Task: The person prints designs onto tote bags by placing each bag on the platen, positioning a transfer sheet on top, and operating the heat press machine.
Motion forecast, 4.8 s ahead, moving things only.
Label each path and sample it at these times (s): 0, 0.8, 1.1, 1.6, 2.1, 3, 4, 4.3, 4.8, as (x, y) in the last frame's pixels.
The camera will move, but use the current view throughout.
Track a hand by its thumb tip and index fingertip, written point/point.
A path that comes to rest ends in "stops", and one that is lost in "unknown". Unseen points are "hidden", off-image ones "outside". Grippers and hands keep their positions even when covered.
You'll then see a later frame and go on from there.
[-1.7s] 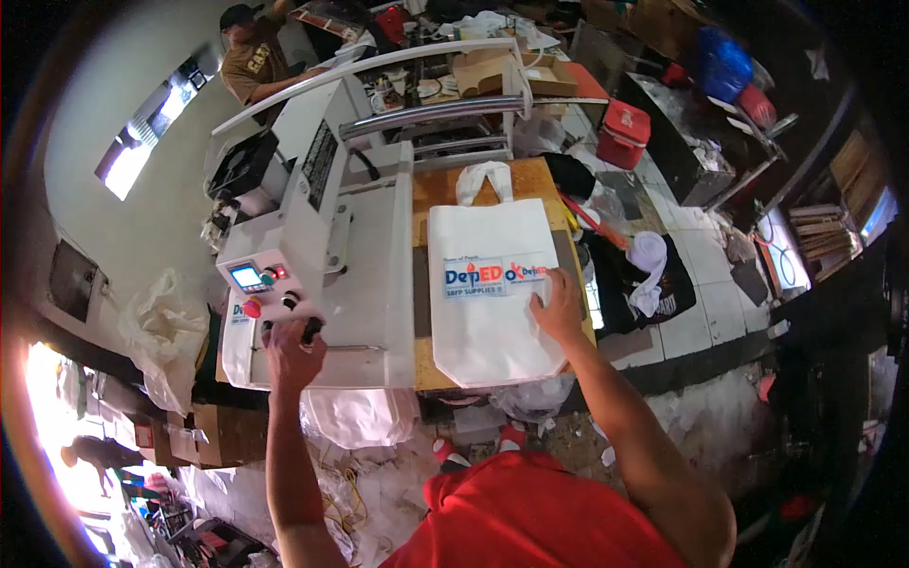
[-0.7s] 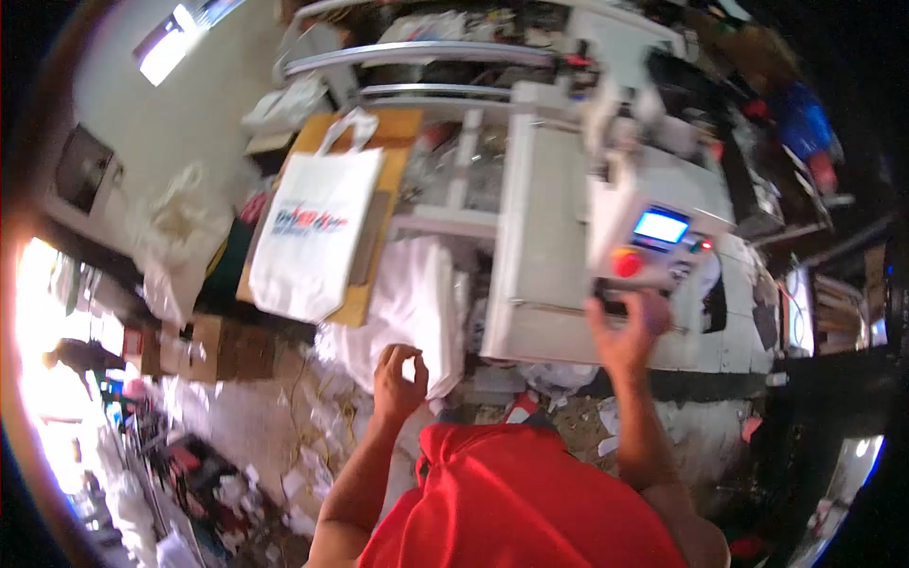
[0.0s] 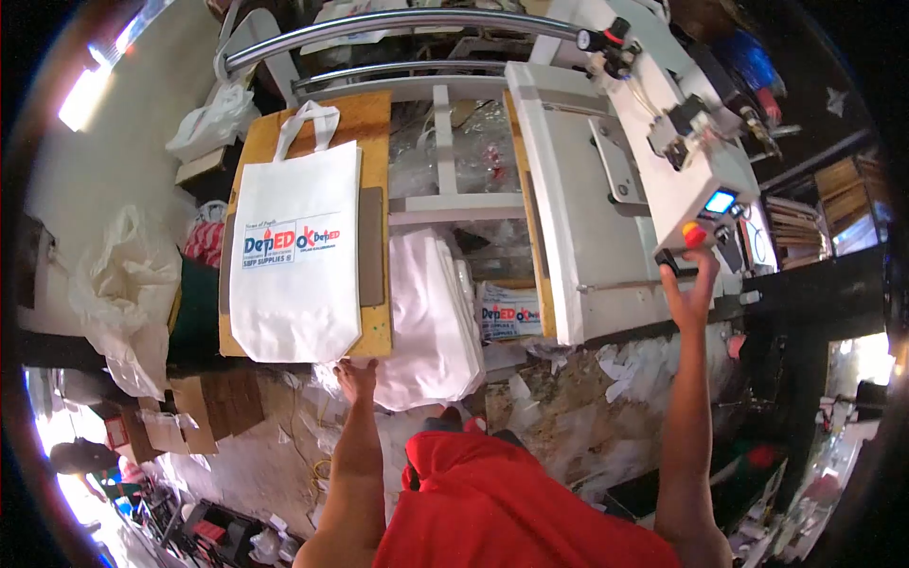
white heat press head with control panel: (632, 196) (555, 184) stops
white tote bag: (423, 321) (421, 401) (424, 493) (259, 193) (295, 255) (302, 253) stops
DepED logo transfer sheet: hidden hidden hidden hidden hidden (512, 313) (501, 302) (505, 300) (394, 431)
left hand: (374, 359)/(348, 356) (387, 445)/(364, 419) (328, 464)/(316, 414) (186, 245)/(181, 219) (234, 297)/(228, 274) (280, 455)/(273, 447) (345, 434)/(345, 423) (341, 434)/(341, 423) (361, 401)/(364, 364)
right hand: (665, 265)/(688, 253) (546, 458)/(525, 448) (537, 485)/(563, 432) (303, 200)/(307, 170) (338, 274)/(336, 256) (510, 328)/(513, 309) (516, 294)/(514, 290) (518, 303)/(519, 296) (410, 402)/(405, 386)

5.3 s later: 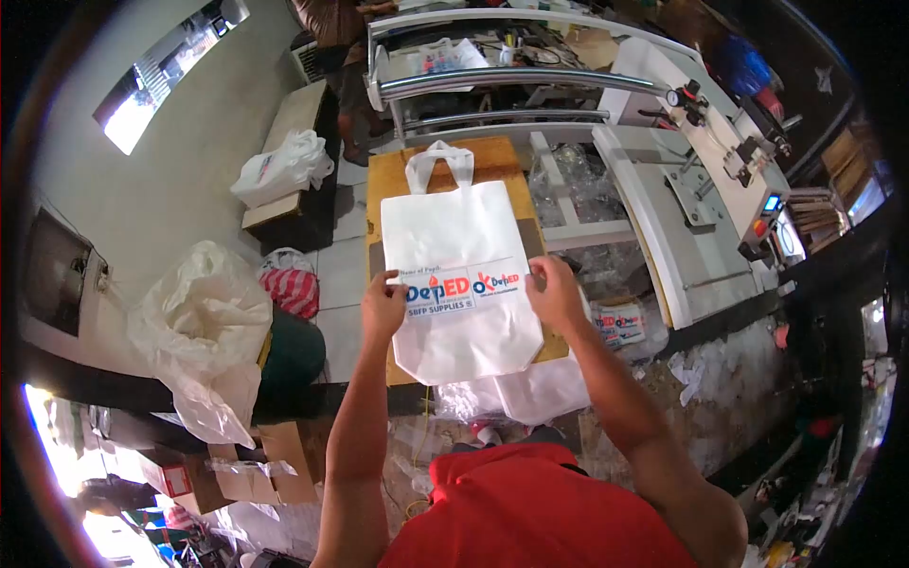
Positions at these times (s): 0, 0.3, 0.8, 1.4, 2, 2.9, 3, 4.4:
white heat press head with control panel: (696, 206) (696, 206) (696, 206) (696, 206) (696, 206) (696, 206) (696, 206) (655, 198)
DepED logo transfer sheet: (462, 288) (452, 274) stops
left hand: (402, 285)/(395, 271) (398, 265)/(388, 255) (415, 302)/(408, 283) (414, 303)/(409, 285) (398, 302)/(386, 286) (402, 305)/(402, 287) (402, 306)/(402, 287) (388, 304)/(386, 289)
right hand: (526, 278)/(533, 257) (497, 287)/(498, 265) (498, 289)/(503, 262) (498, 289)/(506, 263) (513, 292)/(521, 280) (514, 293)/(519, 272) (514, 292)/(518, 272) (684, 257)/(700, 259)

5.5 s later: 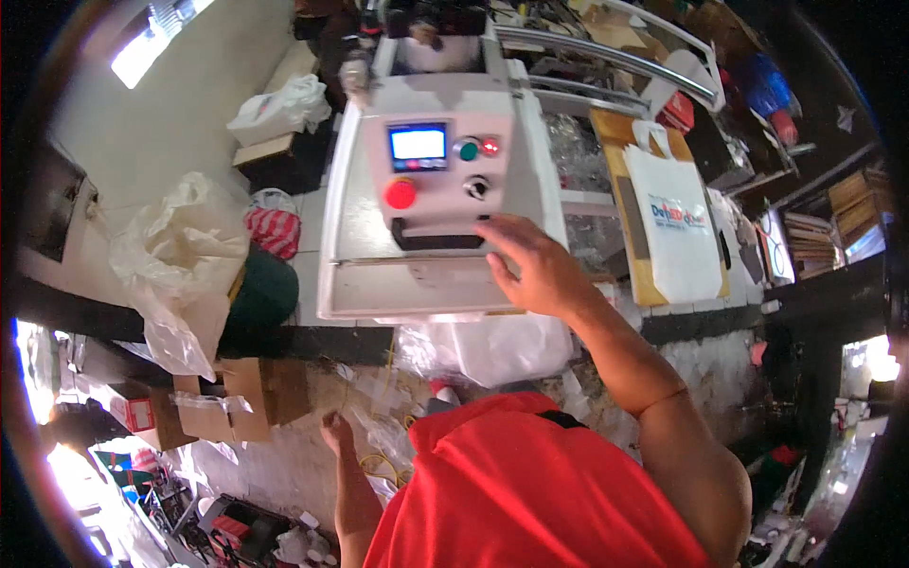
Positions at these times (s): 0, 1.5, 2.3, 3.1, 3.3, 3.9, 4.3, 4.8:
white heat press head with control panel: (438, 185) (442, 189) (548, 158) stops
white tote bag: (504, 348) (516, 326) (654, 400) (853, 212) (677, 214) (673, 230) stops
left hand: (334, 409)/(337, 407) (478, 236)/(458, 223) (494, 284)/(467, 270) (867, 225)/(877, 209) (663, 238)/(657, 216) (663, 266)/(662, 244) (659, 263)/(657, 243) (649, 279)/(645, 261)
right hand: (496, 253)/(482, 230) (568, 335)/(575, 320) (713, 424)/(715, 391) (877, 251)/(887, 247) (726, 240)/(724, 226) (718, 265)/(722, 254) (718, 266)/(722, 255) (733, 284)/(733, 281)

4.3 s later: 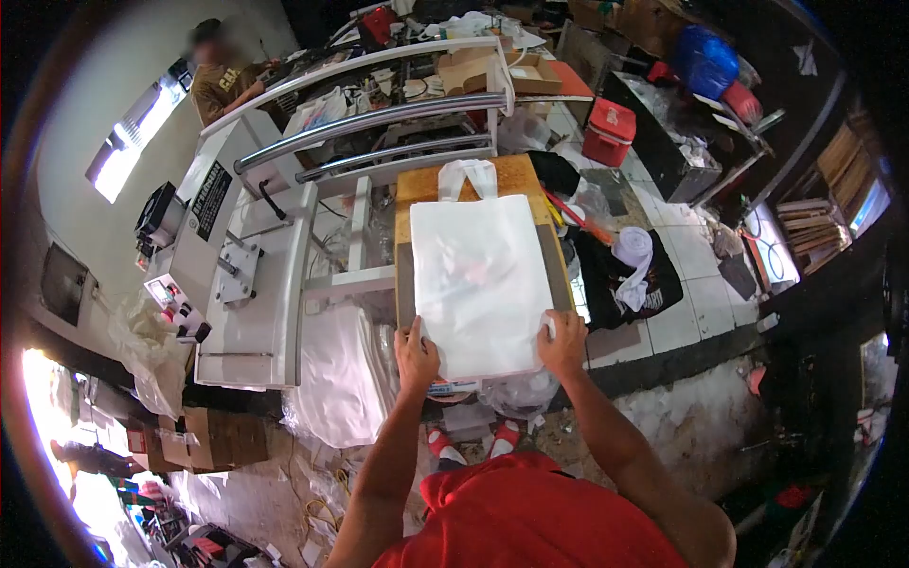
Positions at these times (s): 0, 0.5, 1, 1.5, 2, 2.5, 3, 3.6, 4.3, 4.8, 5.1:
DepED logo transfer sheet: hidden hidden (428, 362) (433, 363) (432, 361) (454, 442) (477, 275) stops
left hand: (423, 337)/(418, 315) (389, 359)/(380, 340) (398, 511)/(398, 504) (386, 502)/(385, 499) (395, 494)/(394, 489) (429, 446)/(424, 435) (430, 282)/(426, 278) (438, 297)/(436, 283) (437, 298)/(435, 284) (436, 298)/(433, 283) (435, 298)/(429, 280)
right hand: (545, 324)/(549, 307) (601, 340)/(605, 334) (437, 367)/(438, 348) (435, 372)/(436, 349) (443, 356)/(447, 346) (463, 422)/(455, 414) (531, 252)/(548, 234) (517, 288)/(520, 271) stops

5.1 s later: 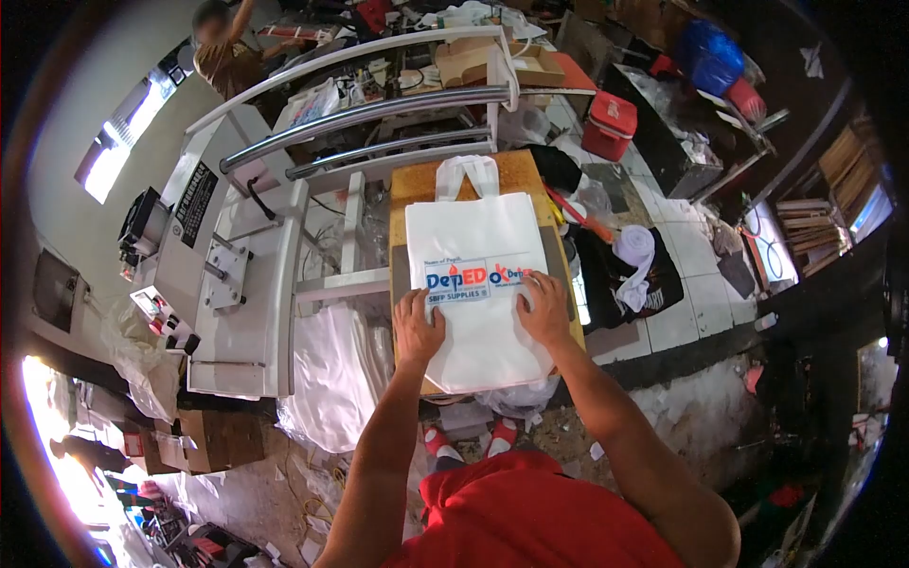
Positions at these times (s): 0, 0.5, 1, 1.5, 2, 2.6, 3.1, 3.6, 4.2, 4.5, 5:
white heat press head with control panel: (224, 280) (224, 280) (224, 280) (206, 283) (213, 281) (295, 257) (416, 245) (478, 242) (484, 235) (488, 240) (494, 240)
white tote bag: (328, 375) (328, 375) (328, 375) (328, 375) (328, 375) (328, 375) (328, 375) (328, 375) (345, 378) (343, 379) (326, 408)
left hand: (433, 307)/(426, 287) (433, 307)/(427, 290) (348, 324)/(336, 310) (189, 352)/(173, 340) (195, 350)/(189, 340) (297, 345)/(290, 336) (448, 339)/(440, 324) (427, 389)/(434, 378) (311, 405)/(296, 399) (305, 406)/(294, 405) (294, 442)/(290, 432)
right hand: (521, 295)/(526, 275) (523, 295)/(526, 277) (521, 295)/(527, 275) (520, 294)/(524, 269) (520, 295)/(527, 268) (523, 295)/(534, 267) (565, 271)/(567, 258) (468, 358)/(478, 325) (462, 329)/(482, 319) (466, 327)/(488, 313) (402, 462)/(431, 447)

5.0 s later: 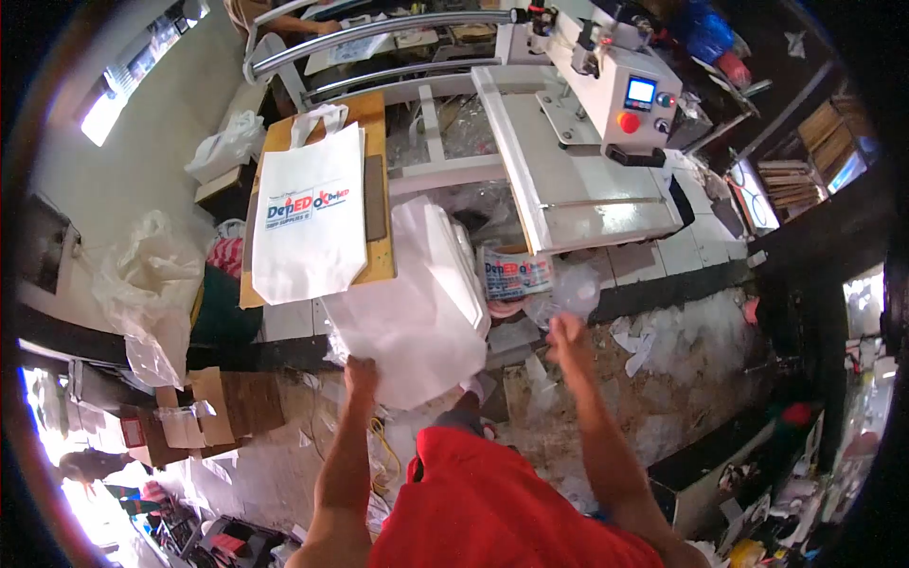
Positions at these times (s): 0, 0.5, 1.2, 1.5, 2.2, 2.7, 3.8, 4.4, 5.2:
white tote bag: (408, 312) (359, 373) (300, 216) (299, 214) (284, 218) (302, 215) stops
left hand: (370, 359)/(362, 350) (235, 318)/(217, 280) (260, 249)/(255, 232) (256, 243)/(251, 227) (257, 241)/(253, 223) (259, 243)/(257, 224) (300, 233)/(295, 203) (304, 235)/(299, 207) (256, 247)/(251, 241)
right hand: (555, 315)/(562, 310) (472, 285)/(486, 249) (346, 208)/(342, 197) (351, 208)/(348, 195) (300, 190)/(291, 166) (349, 206)/(354, 193) (329, 152)/(338, 145) (327, 188)/(330, 167) (352, 222)/(364, 215)

